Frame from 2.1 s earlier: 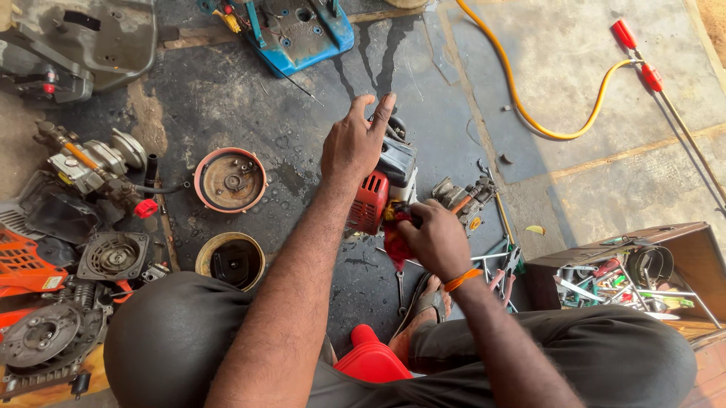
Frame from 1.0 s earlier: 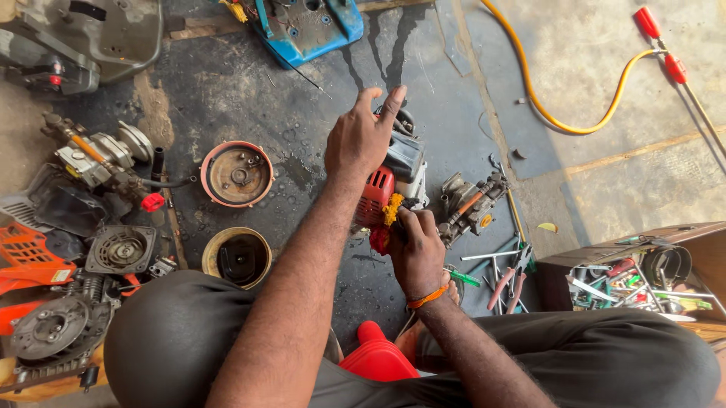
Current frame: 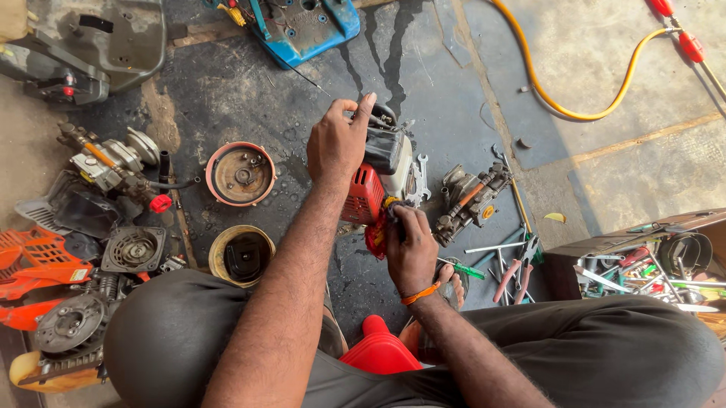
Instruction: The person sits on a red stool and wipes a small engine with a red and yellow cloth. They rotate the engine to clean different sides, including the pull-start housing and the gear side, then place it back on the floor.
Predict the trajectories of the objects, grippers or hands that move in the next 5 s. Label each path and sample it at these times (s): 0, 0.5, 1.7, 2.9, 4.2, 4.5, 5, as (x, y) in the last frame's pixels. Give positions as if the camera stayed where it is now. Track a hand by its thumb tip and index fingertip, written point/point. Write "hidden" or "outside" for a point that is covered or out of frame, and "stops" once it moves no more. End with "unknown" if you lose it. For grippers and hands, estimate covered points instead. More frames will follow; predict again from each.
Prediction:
red and yellow cloth: (380, 230) (377, 239) (391, 230) (392, 190) (394, 220) (392, 223) (390, 212)
left hand: (372, 100)/(353, 112) (369, 98)/(357, 111) (378, 97)/(362, 110) (364, 95)/(354, 113) (358, 94)/(348, 108) stops
right hand: (391, 221)/(396, 208) (396, 226)/(396, 214) (400, 223)/(402, 210) (411, 207)/(415, 190) (402, 226)/(405, 209) (404, 219)/(408, 202) (405, 208)/(409, 192)

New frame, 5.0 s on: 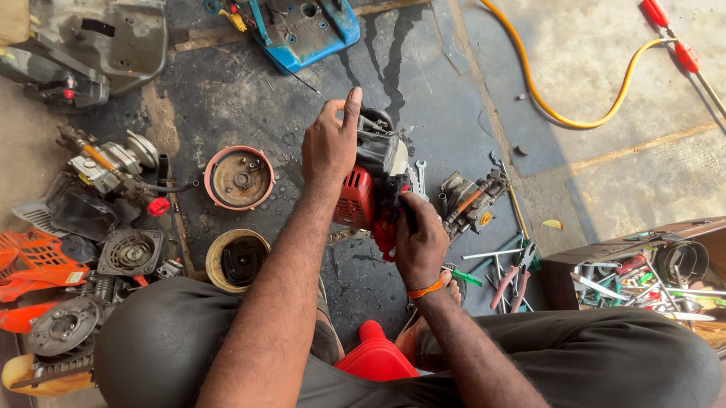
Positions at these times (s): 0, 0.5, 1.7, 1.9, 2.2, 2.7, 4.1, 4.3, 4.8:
red and yellow cloth: (388, 218) (400, 235) (390, 214) (386, 235) (415, 245) (382, 228) (405, 197) (389, 205) (500, 182)
left hand: (359, 95)/(347, 110) (359, 94)/(347, 109) (367, 97)/(357, 113) (367, 98)/(356, 113) (367, 94)/(357, 109) (370, 97)/(360, 113) (363, 96)/(354, 110) (363, 97)/(353, 111) (351, 83)/(337, 88)
right hand: (403, 214)/(406, 197) (420, 220)/(426, 208) (395, 236)/(393, 205) (390, 222)/(398, 198) (417, 218)/(415, 213) (382, 231)/(393, 203) (421, 192)/(431, 167) (397, 217)/(407, 195) (526, 161)/(506, 158)

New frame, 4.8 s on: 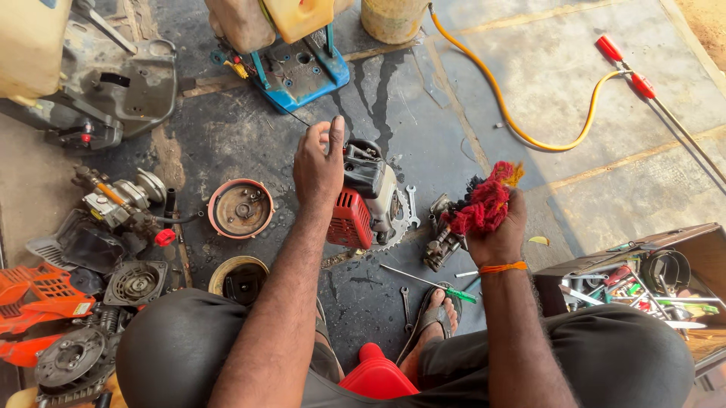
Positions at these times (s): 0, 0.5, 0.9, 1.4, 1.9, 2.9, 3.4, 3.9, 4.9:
red and yellow cloth: (485, 202) (420, 203) (474, 177) (478, 178) (427, 180) (350, 192) (334, 183) (317, 209) (355, 247)
left hand: (343, 119)/(331, 124) (351, 127)/(418, 122) (428, 178)/(484, 191) (439, 186)/(477, 189) (412, 141)/(390, 121) (361, 207)/(351, 198) (343, 198)/(332, 195) (334, 219)/(317, 213) (370, 255)/(360, 251)
right hand: (506, 181)/(488, 180) (432, 201)/(420, 178) (486, 164)/(489, 154) (471, 180)/(459, 178) (431, 213)/(424, 212) (355, 143)/(361, 149) (354, 144)/(361, 151) (356, 145)/(364, 150) (350, 143)/(359, 148)

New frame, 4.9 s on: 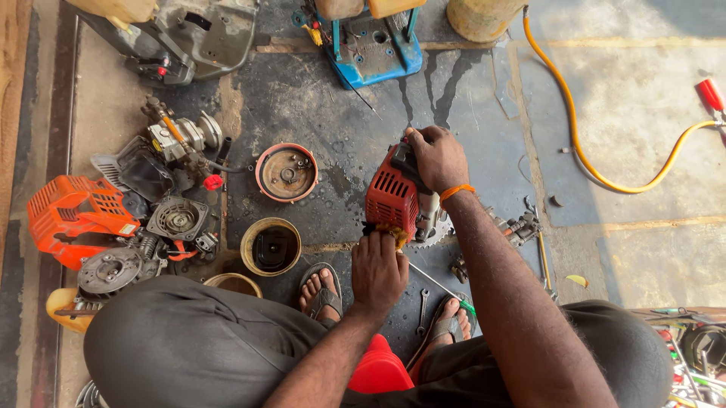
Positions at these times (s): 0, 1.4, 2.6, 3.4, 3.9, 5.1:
red and yellow cloth: (388, 235) (394, 204) (352, 207) (400, 219) (363, 214) (395, 255)
left hand: (401, 246)/(392, 240) (411, 219)/(387, 185) (363, 219)/(349, 217) (399, 214)/(388, 212) (384, 220)/(381, 223) (377, 232)/(380, 234)

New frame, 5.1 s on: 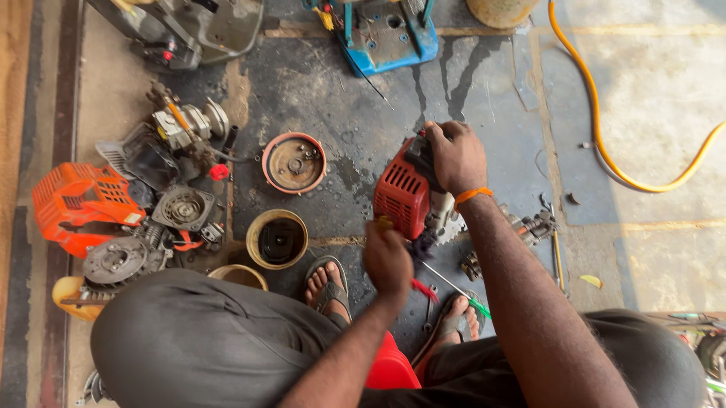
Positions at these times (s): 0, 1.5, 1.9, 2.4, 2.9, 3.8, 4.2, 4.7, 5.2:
small engine with red and white covers: (413, 190) (411, 171) (422, 197) (422, 197) (422, 197) (397, 190) (390, 197) stops
red and yellow cloth: (403, 249) (401, 230) (464, 102) (517, 120) (507, 140) (448, 202) (439, 204) (424, 207) (429, 195)
left hand: (386, 226)/(388, 227) (397, 193)/(409, 198) (442, 37)/(495, 80) (508, 95)/(508, 164) (477, 129)/(412, 73) (387, 202)/(355, 134) (389, 217)/(347, 148) (397, 219)/(357, 152) (397, 218)/(354, 151)
right hand: (431, 124)/(436, 132) (427, 118)/(430, 118) (464, 108)/(472, 68) (570, 100)/(523, 102) (508, 111)/(506, 124) (472, 178)/(464, 180) (446, 186)/(451, 199) (430, 210)/(439, 196) (428, 212)/(427, 194)

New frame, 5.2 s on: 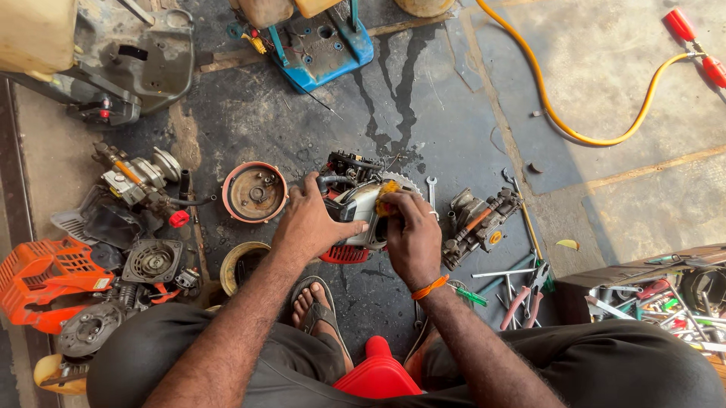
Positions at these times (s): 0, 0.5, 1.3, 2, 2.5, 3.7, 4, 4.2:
red and yellow cloth: (388, 201) (403, 221) (358, 198) (398, 190) (400, 194) (385, 183) (389, 194) (389, 176)
left hand: (363, 229)/(309, 172) (364, 230)/(311, 174) (363, 231)/(310, 174) (377, 231)/(319, 175) (375, 231)/(318, 174) (382, 220)/(325, 168) (382, 223)/(326, 173) (387, 216)/(326, 172)
right hand: (392, 217)/(385, 200) (407, 215)/(406, 201) (369, 218)/(370, 192) (400, 207)/(398, 190) (405, 213)/(402, 186) (385, 216)/(380, 179) (392, 228)/(385, 184) (393, 198)/(384, 172)

